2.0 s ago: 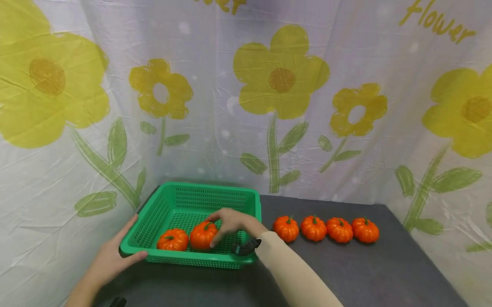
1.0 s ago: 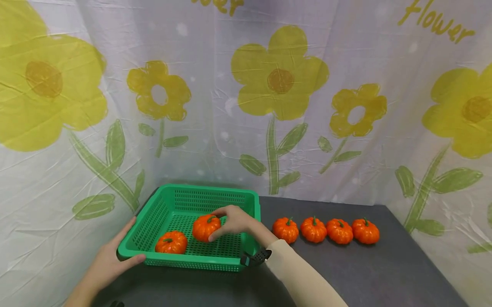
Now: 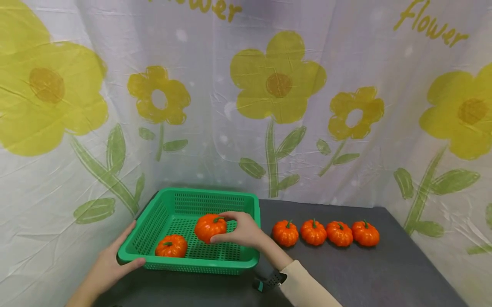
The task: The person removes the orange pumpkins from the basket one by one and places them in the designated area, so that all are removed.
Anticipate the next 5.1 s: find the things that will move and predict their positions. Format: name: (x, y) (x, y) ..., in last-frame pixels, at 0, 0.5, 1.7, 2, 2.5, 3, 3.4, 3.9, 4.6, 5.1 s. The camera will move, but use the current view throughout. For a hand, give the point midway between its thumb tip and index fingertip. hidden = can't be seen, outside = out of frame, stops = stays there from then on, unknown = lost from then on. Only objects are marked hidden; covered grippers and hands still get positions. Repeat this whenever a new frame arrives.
small orange pumpkin: (210, 228) (223, 226) (284, 229) (304, 232) (339, 235) (373, 244) (386, 250) (384, 257) stops
right hand: (211, 226) (223, 224) (283, 229) (302, 233) (339, 238) (373, 244) (387, 253) stops

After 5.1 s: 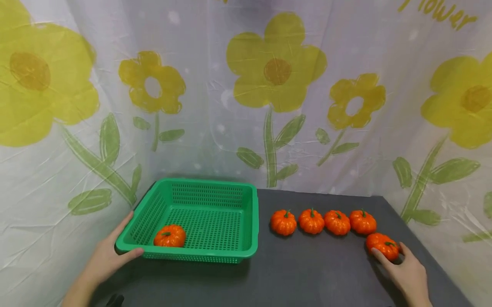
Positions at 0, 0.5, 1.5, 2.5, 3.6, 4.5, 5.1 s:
right hand: (383, 245) (386, 243) (347, 227) (280, 210) (234, 201) (208, 194) (188, 189)

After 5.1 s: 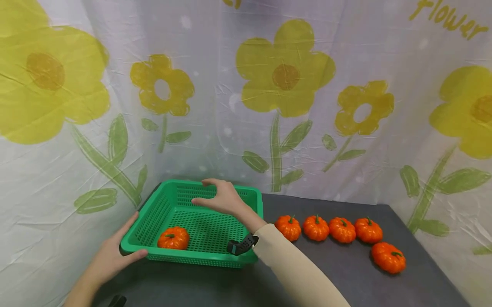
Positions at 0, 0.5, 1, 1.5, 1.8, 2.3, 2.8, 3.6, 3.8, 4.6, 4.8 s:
small orange pumpkin: (174, 240) (174, 240) (174, 240) (174, 240) (174, 240) (173, 240) (173, 240) (174, 227) (175, 226) (192, 216) (197, 215)
right hand: (193, 191) (188, 198) (180, 201) (176, 223) (176, 230) (175, 235) (175, 237) (176, 223) (177, 221) (195, 213) (199, 213)

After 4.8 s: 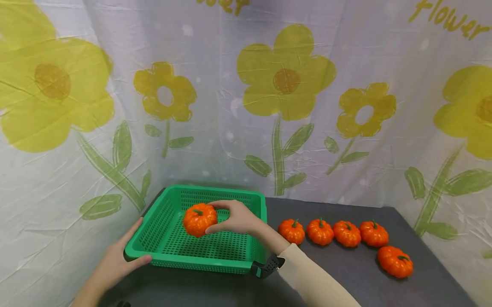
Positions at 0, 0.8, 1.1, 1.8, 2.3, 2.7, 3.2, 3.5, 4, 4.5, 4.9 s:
small orange pumpkin: (200, 219) (225, 228) (241, 230) (269, 233) (297, 241) (323, 247) (336, 251) (337, 252) (345, 254) (353, 256) (356, 256)
right hand: (202, 218) (227, 226) (243, 228) (270, 232) (298, 241) (323, 247) (335, 252) (337, 254) (345, 255) (353, 258) (356, 258)

